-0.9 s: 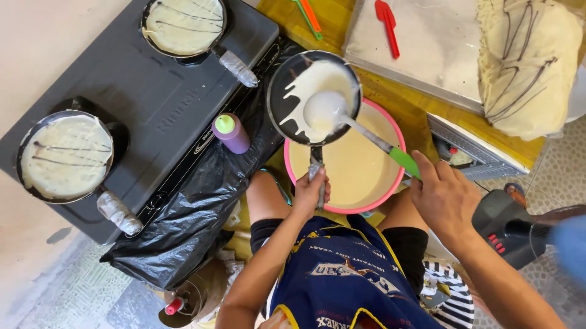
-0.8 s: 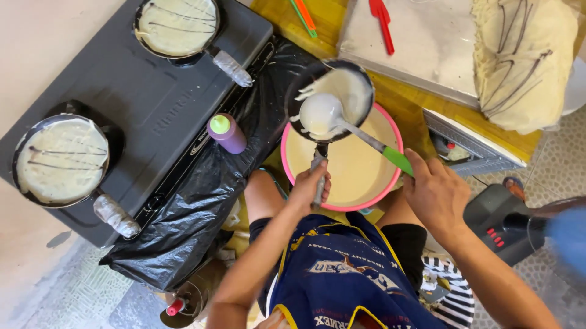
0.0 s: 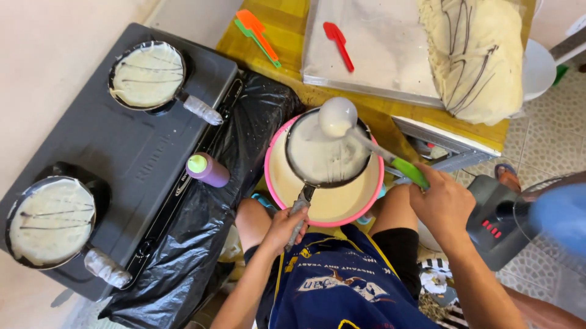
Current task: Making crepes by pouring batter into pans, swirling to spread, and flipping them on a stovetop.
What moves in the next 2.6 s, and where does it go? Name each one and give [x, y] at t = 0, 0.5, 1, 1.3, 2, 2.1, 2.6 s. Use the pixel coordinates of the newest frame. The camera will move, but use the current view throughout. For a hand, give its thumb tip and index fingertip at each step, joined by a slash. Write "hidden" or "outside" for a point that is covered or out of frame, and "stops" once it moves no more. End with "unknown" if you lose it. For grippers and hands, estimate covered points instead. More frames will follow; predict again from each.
black frying pan with fresh batter: [328, 149] [320, 157] [313, 163] [305, 155] [186, 73] [153, 65] [150, 68]
metal ladle with green handle: [369, 144] [363, 191] [355, 207] [353, 207] [361, 207] stops
black frying pan with chocolate-striped crepe: [147, 75] [147, 75] [147, 75] [147, 75] [159, 14] outside [406, 59]
left hand: [306, 207]/[306, 220] [273, 208]/[262, 205] [274, 209]/[269, 207] [279, 208]/[271, 214] [219, 123]/[229, 131] [199, 110]/[209, 119] [175, 106]/[196, 109]
right hand: [416, 186]/[419, 167] [393, 206]/[394, 200] [360, 221]/[363, 216] [338, 197]/[341, 190] [221, 56]/[209, 65] [274, 57]/[258, 60] [445, 126]/[423, 119]

